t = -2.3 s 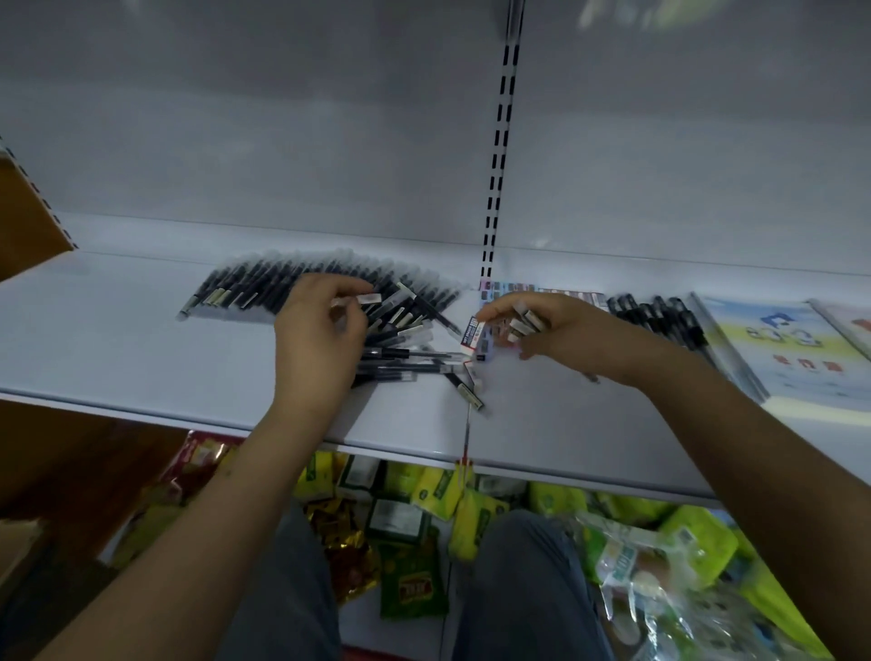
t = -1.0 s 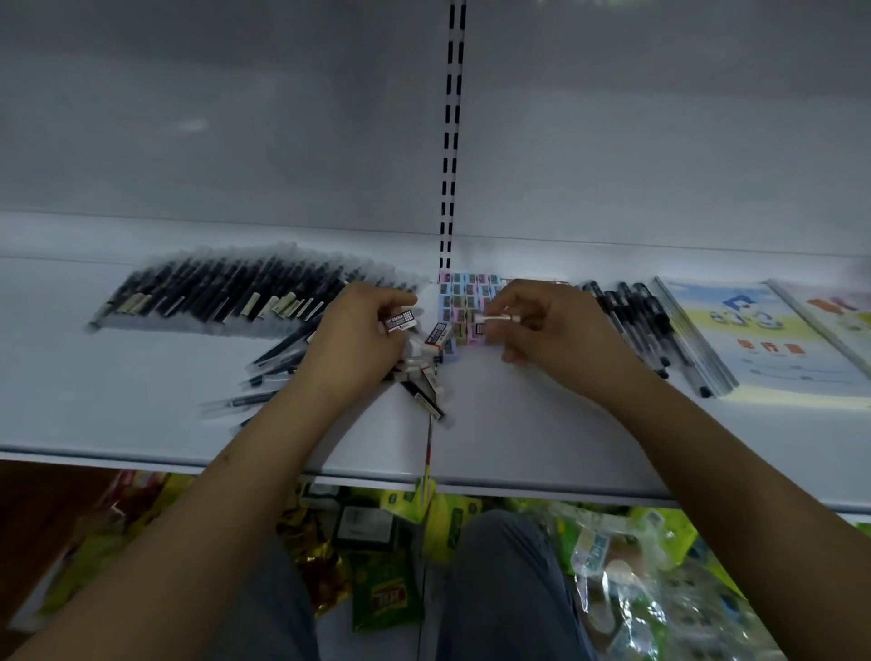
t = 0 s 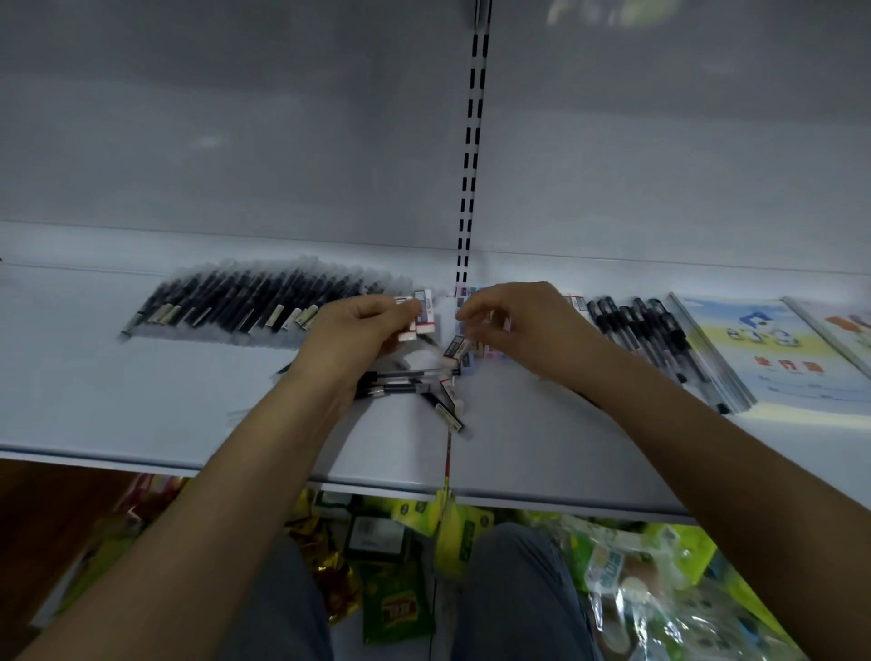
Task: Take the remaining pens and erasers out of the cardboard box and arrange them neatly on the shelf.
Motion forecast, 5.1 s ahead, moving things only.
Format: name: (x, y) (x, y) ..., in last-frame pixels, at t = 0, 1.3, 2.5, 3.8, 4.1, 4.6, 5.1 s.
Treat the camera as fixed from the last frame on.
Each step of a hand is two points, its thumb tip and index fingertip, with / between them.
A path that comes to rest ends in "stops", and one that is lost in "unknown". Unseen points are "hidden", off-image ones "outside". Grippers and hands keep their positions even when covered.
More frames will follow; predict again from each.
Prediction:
small stack of white erasers: (415, 313) (543, 366) (564, 330) (569, 320) (555, 332) stops
white eraser with black label: hidden (602, 347) (593, 373) (577, 373) (577, 373) (580, 371) (569, 367)
white eraser with black label: hidden hidden (603, 386) (603, 386) (603, 386) (603, 385) (585, 374)
left hand: (414, 305)/(422, 313) (553, 369)/(547, 355) (591, 367)/(591, 321) (574, 338)/(536, 317) (555, 345)/(550, 304) (556, 350)/(579, 333) (566, 356)/(579, 334)
right hand: (466, 328)/(458, 318) (612, 347)/(587, 334) (605, 320)/(594, 342) (618, 342)/(611, 346) (604, 366)/(602, 359) (576, 402)/(572, 358) (551, 378)/(551, 344)

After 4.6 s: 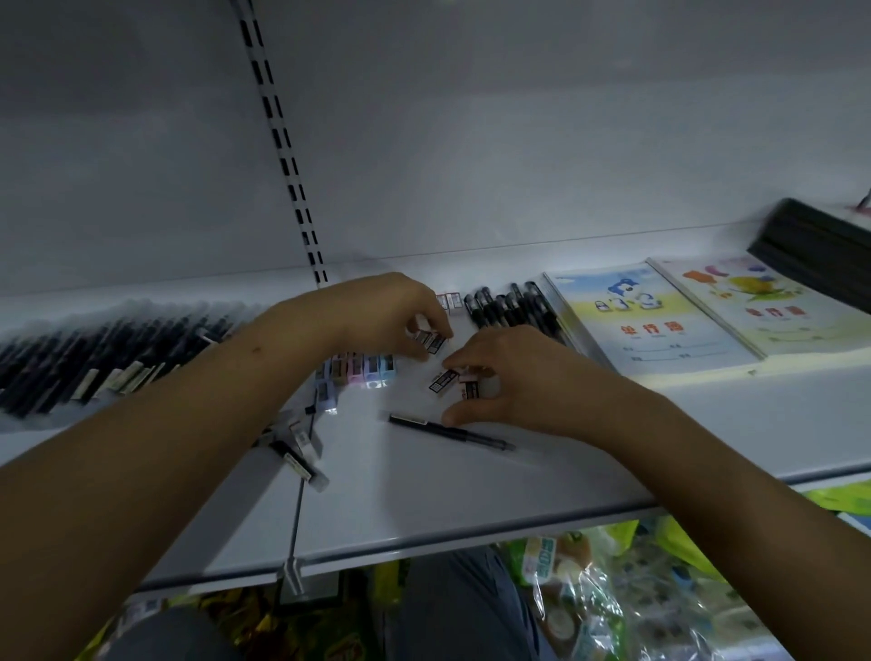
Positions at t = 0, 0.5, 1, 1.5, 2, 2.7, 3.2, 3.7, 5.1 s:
black pen with frosted cap: (450, 432) (450, 432) (450, 432) (450, 432) (450, 432) (453, 434) (405, 422) (464, 384) (374, 410)
small stack of white erasers: (430, 339) (431, 340) (419, 336) (408, 325) stops
white eraser with black label: (444, 380) (437, 377) (446, 343) (437, 323) stops
white eraser with black label: (471, 390) (455, 381) (461, 340) (450, 321) stops
white eraser with black label: (303, 442) (303, 442) (303, 442) (303, 442) (303, 442) (303, 442) (303, 442) (426, 332) (463, 326)
bunch of black pens: (114, 494) (114, 494) (114, 494) (114, 494) (114, 494) (114, 494) (184, 445) hidden (176, 457)
left hand: (429, 357)/(453, 334) (438, 363)/(451, 335) (427, 350)/(433, 328) (418, 333)/(414, 317) (336, 319)/(339, 311) (288, 378)/(294, 359) (232, 441)/(243, 415) (242, 395)/(258, 371) (192, 471)/(172, 444)
right hand: (440, 417)/(440, 365) (418, 393)/(420, 354) (445, 349)/(436, 337) (445, 329)/(435, 328) (431, 330)/(425, 316) (390, 432)/(407, 410) (317, 379)/(328, 379) (430, 327)/(462, 360) (383, 416)/(379, 394)

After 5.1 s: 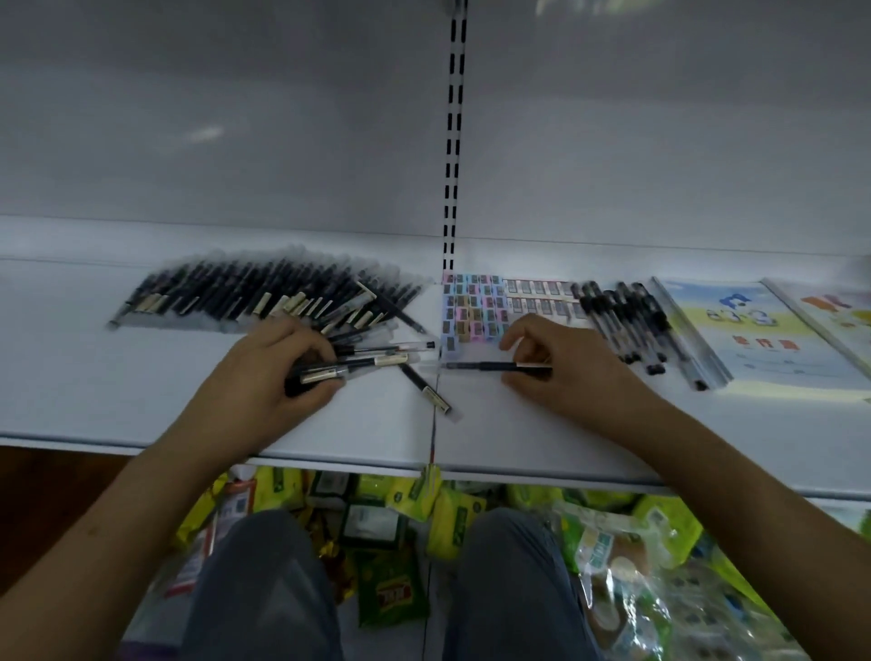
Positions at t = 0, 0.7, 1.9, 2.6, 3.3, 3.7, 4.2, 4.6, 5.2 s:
black pen with frosted cap: (497, 365) (382, 334) (392, 245) (419, 330) (380, 301) (396, 270) (398, 270) (402, 237) (391, 269)
black pen with cream label: (423, 387) (423, 387) (423, 387) (423, 387) (361, 316) (376, 280) (384, 276) (362, 239) hidden
bunch of black pens: (347, 367) (292, 380) (165, 338) (297, 397) (200, 320) (252, 334) (228, 324) (166, 283) (286, 237)
left hand: (347, 384)/(332, 360) (297, 394)/(300, 372) (131, 303)/(165, 304) (328, 414)/(322, 380) (237, 322)/(228, 350) (276, 353)/(260, 357) (266, 337)/(256, 353) (180, 213)/(211, 229) (288, 248)/(267, 226)
right hand: (503, 372)/(504, 352) (377, 363)/(382, 359) (372, 279)/(363, 292) (414, 359)/(448, 372) (370, 330)/(395, 341) (384, 300)/(406, 304) (388, 309)/(410, 315) (371, 261)/(391, 276) (394, 280)/(383, 259)

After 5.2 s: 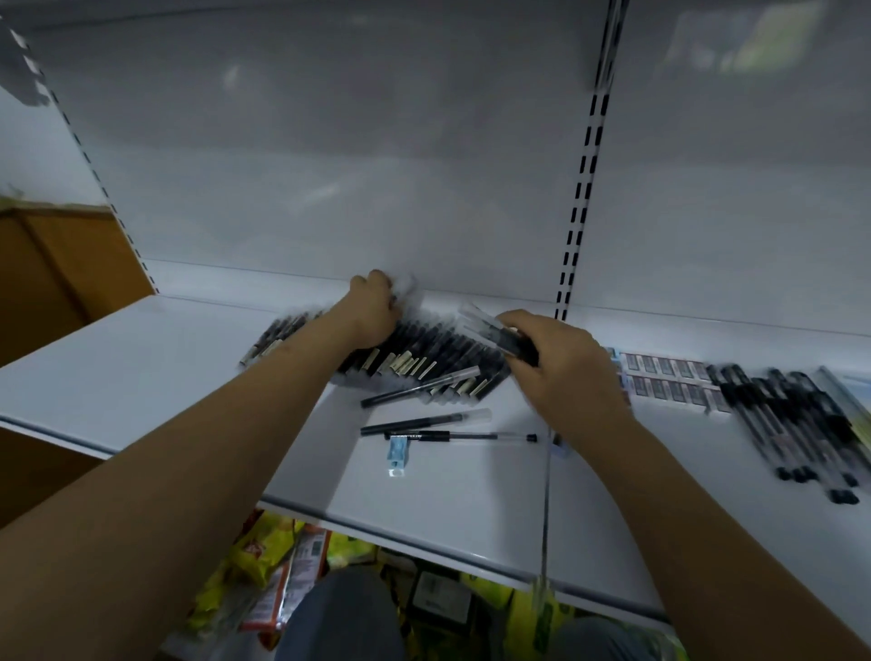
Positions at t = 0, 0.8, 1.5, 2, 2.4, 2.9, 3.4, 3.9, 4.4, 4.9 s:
black pen with frosted cap: (501, 334) (465, 370) (544, 311) hidden hidden hidden hidden hidden hidden hidden
bunch of black pens: (399, 294) (390, 298) (381, 302) hidden hidden hidden hidden hidden hidden hidden
black pen with frosted cap: (421, 387) (421, 387) (421, 387) (421, 387) (421, 387) (421, 387) (435, 356) hidden hidden hidden
black pen with frosted cap: (425, 421) (425, 421) (425, 421) (425, 421) (425, 421) (425, 421) (425, 421) (417, 421) (421, 337) hidden
left hand: (400, 305)/(382, 283) (447, 317)/(445, 351) (380, 317)/(377, 330) (337, 333)/(342, 321) (350, 337)/(358, 324) (366, 342)/(379, 319) (420, 380)/(423, 362) (396, 358)/(407, 353) (403, 345)/(407, 338) (408, 386)/(427, 341)
right hand: (508, 350)/(497, 327) (478, 380)/(452, 324) (516, 312)/(524, 326) (483, 353)/(494, 356) (433, 392)/(474, 334) (430, 390)/(453, 334) (478, 326)/(472, 320) (463, 422)/(460, 412) (478, 337)/(482, 311) (430, 390)/(451, 336)

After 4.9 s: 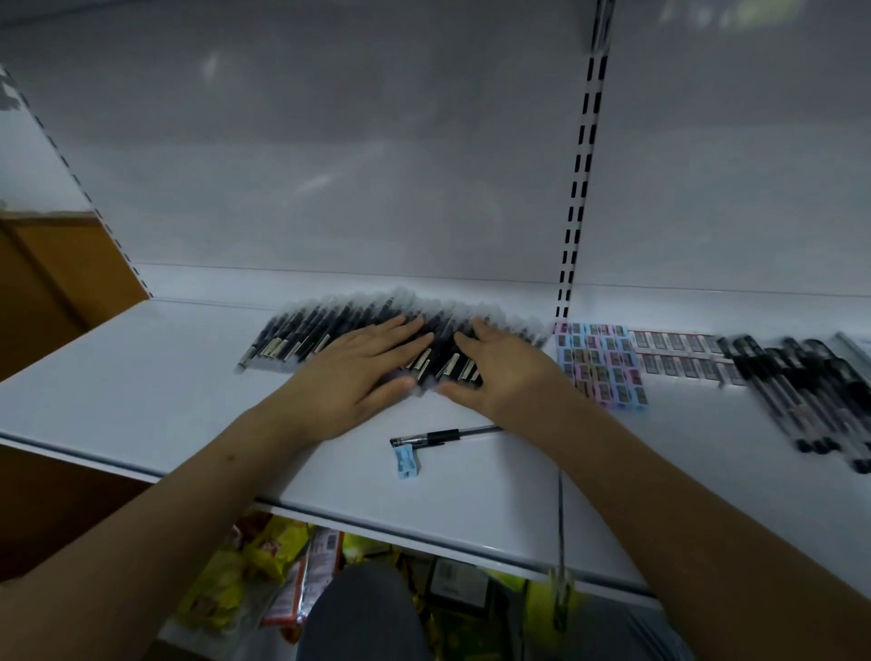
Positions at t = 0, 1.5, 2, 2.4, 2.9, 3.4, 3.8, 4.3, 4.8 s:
clear gel pen with black cap: (460, 433) (461, 434) (564, 356) (849, 364) hidden hidden hidden hidden hidden
light blue eraser: (407, 461) (407, 461) (420, 434) (600, 367) (641, 360) (604, 448) (586, 419) (586, 411) (586, 411)
left hand: (412, 379)/(429, 330) (432, 442)/(430, 407) (449, 445)/(446, 426) (592, 384)/(590, 370) (600, 393)/(620, 356) (594, 460)/(606, 416) (565, 428)/(570, 421) (582, 406)/(588, 392) outside/(860, 402)
right hand: (434, 381)/(453, 324) (462, 439)/(465, 424) (563, 364)/(583, 373) (836, 367)/(854, 370) (670, 361)/(651, 369) (628, 449)/(625, 429) (599, 435)/(604, 424) (687, 400)/(685, 379) outside/(836, 408)

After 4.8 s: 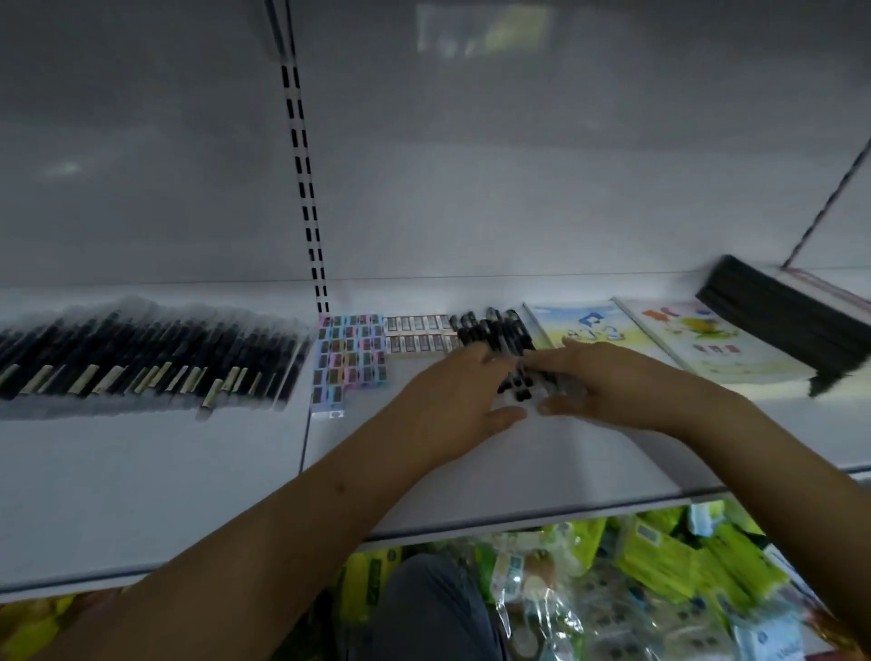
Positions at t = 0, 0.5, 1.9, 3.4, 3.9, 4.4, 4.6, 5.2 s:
left hand: (524, 404)/(519, 350) (522, 385)/(517, 357) unknown

